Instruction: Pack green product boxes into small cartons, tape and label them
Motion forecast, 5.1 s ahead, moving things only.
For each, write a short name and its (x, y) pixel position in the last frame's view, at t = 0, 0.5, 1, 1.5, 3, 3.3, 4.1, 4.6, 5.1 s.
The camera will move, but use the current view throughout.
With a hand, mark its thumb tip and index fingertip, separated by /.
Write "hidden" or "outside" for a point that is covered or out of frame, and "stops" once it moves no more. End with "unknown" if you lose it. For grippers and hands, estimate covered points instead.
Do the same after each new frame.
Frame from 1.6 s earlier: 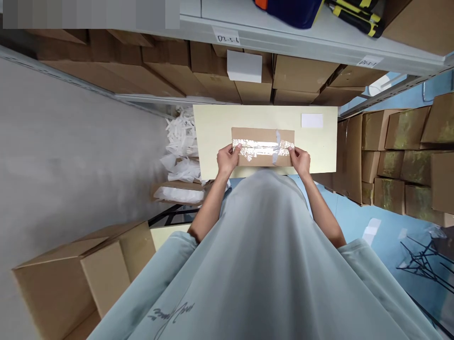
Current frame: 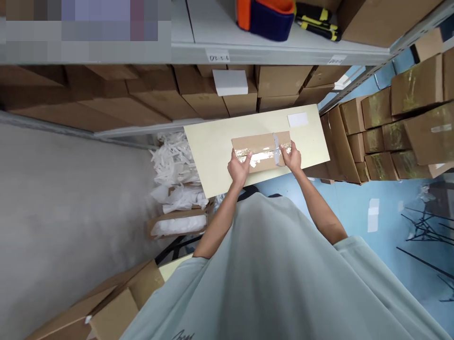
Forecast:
sealed small carton with white label: (262, 152) (287, 181) (323, 214) (334, 209) (311, 190) (314, 182) (314, 175) stops
left hand: (250, 153)/(239, 149) (295, 186)/(289, 178) (350, 218)/(344, 209) (360, 209)/(353, 207) (327, 192)/(325, 192) (332, 188)/(330, 188) (357, 197)/(355, 197) (362, 200)/(358, 200) (318, 257)/(312, 248)
right hand: (281, 145)/(286, 141) (325, 197)/(324, 189) (367, 242)/(363, 237) (377, 223)/(374, 223) (339, 187)/(338, 186) (338, 184)/(336, 183) (366, 202)/(362, 201) (375, 204)/(369, 203) (345, 235)/(330, 223)

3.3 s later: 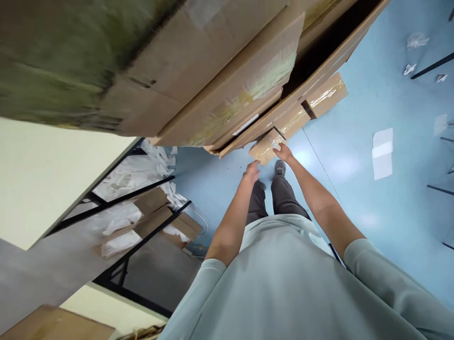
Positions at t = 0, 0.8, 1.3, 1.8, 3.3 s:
sealed small carton with white label: (268, 146) (268, 136) stops
left hand: (262, 161)/(260, 162) (256, 188)/(251, 189) (233, 208)/(228, 207) outside outside
right hand: (272, 150)/(276, 146) (297, 183)/(294, 180) (273, 206)/(272, 198) outside/(52, 333) outside

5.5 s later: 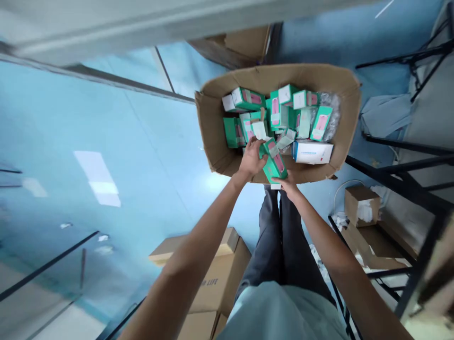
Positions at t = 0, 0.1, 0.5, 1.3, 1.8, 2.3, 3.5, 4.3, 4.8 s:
green product box: (273, 161) (278, 171) (366, 276) outside outside outside outside outside outside
left hand: (270, 157)/(270, 143) (269, 165)/(271, 150) (405, 287)/(381, 242) outside outside outside outside outside outside
right hand: (270, 177)/(278, 172) (275, 190)/(284, 182) (345, 307)/(347, 257) outside outside outside outside outside outside

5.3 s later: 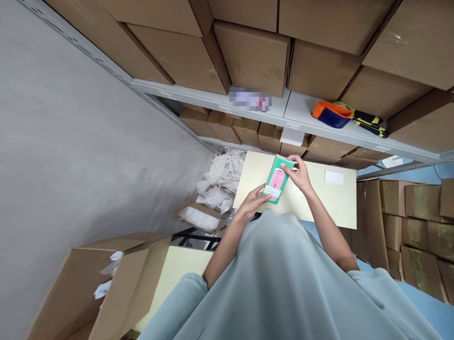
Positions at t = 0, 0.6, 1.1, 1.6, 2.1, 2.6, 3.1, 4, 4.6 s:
green product box: (278, 179) (276, 187) (275, 189) (278, 183) (278, 187) (272, 186) (270, 178) (262, 179) (254, 170)
left hand: (273, 195)/(271, 185) (270, 202)/(271, 192) (266, 207)/(272, 199) (272, 200)/(268, 186) (264, 198)/(268, 197) (265, 188)/(266, 187) (257, 183)/(257, 185) (248, 183)/(244, 179) (247, 180)/(243, 180)
right hand: (280, 164)/(286, 161) (275, 170)/(279, 165) (284, 173)/(283, 167) (283, 172)/(288, 164) (289, 172)/(289, 166) (267, 199)/(268, 187) (267, 185)/(270, 172) (271, 169)/(274, 171) (245, 157)/(252, 155)

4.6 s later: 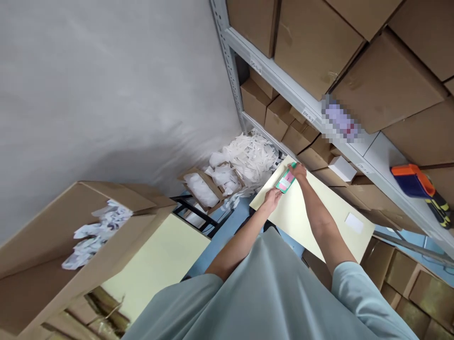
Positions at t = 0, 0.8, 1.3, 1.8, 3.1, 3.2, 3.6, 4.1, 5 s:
folding brown carton with old tape and label: hidden hidden hidden outside (269, 259) (296, 248) (336, 235) (343, 238) (352, 239)
left hand: (282, 189)/(277, 187) (159, 306)/(160, 309) outside unknown
right hand: (288, 165)/(294, 165) (198, 272)/(203, 241) outside outside (335, 273)/(339, 250) (350, 265)/(350, 249) (367, 252)/(366, 244) (362, 261)/(358, 250) (374, 251)/(372, 238)

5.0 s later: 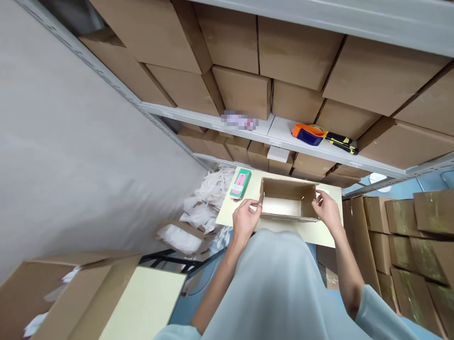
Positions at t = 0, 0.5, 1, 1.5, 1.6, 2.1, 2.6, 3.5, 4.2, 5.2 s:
folding brown carton with old tape and label: (288, 199) (290, 194) (294, 201) (294, 202) (293, 201) (289, 201) (285, 204) (277, 203) (283, 207) (288, 214)
orange and blue tape dispenser: (309, 134) (309, 134) (309, 134) (309, 134) (309, 134) (309, 134) (309, 134) (309, 134) (309, 134) (294, 171)
left hand: (259, 204)/(259, 204) (272, 211)/(275, 207) (275, 204)/(276, 203) (278, 198)/(274, 196) (278, 196)/(274, 193) (275, 194)/(268, 181) (271, 197)/(265, 185) (262, 199)/(255, 189) (265, 196)/(267, 188) (292, 193)/(288, 188)
right hand: (314, 201)/(313, 192) (300, 193)/(304, 178) (310, 191)/(311, 180) (312, 195)/(312, 197) (311, 194)/(311, 196) (307, 193)/(308, 193) (301, 199)/(302, 198) (292, 196)/(292, 196) (296, 187)/(293, 186) (296, 184)/(292, 178)

